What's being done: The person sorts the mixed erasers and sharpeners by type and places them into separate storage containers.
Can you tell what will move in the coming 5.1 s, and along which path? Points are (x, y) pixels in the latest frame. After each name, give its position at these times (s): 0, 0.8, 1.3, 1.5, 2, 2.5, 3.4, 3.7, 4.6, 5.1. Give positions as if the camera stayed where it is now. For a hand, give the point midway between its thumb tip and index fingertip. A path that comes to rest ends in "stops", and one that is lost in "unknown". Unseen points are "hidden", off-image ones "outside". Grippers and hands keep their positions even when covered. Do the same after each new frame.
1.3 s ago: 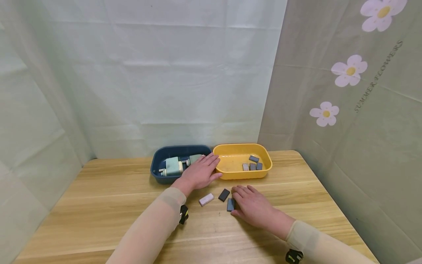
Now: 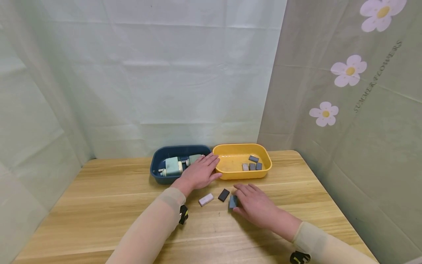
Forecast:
blue-gray eraser: (233, 202) (237, 186) (239, 173) (239, 169) (239, 164) (241, 159) (241, 156) (239, 157) stops
right hand: (226, 202) (231, 188) (234, 176) (234, 172) (235, 166) (236, 161) (236, 160) (234, 160) stops

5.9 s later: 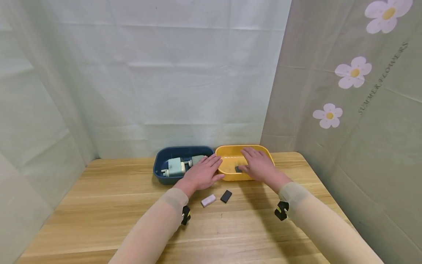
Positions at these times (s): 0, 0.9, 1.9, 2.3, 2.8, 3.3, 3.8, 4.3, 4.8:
right hand: (234, 160) (230, 167) (229, 185) (228, 192) (225, 199) (223, 200) (221, 200) stops

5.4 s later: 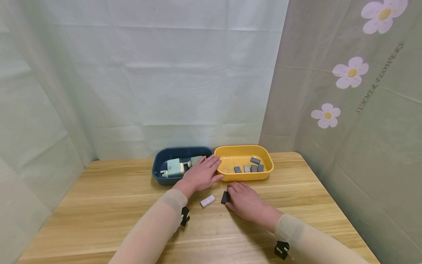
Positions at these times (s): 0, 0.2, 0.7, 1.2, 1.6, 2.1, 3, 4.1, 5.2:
black eraser: (226, 197) (226, 197) (229, 196) (236, 187) (239, 177) (240, 168) (237, 160) stops
right hand: (220, 198) (220, 198) (224, 197) (230, 188) (232, 178) (234, 169) (231, 161) stops

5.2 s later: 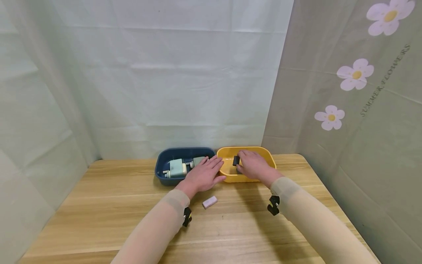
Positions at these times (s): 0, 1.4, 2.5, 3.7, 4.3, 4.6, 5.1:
black eraser: (236, 161) (235, 170) stops
right hand: (231, 163) (231, 163) (230, 175) (219, 192) (209, 201) (206, 202) (206, 203)

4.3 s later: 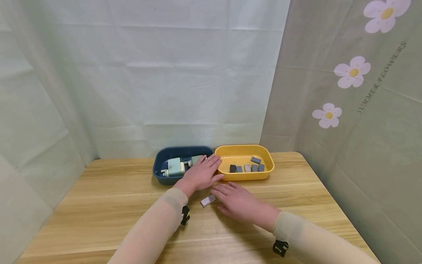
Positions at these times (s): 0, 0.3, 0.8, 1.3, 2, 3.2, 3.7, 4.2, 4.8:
pale pink eraser: (208, 200) (208, 200) (208, 201) (209, 204) (216, 207) (237, 194) (242, 181) (244, 170) (243, 159)
right hand: (207, 200) (204, 201) (204, 202) (205, 203) (213, 205) (234, 195) (240, 184) (243, 173) (241, 162)

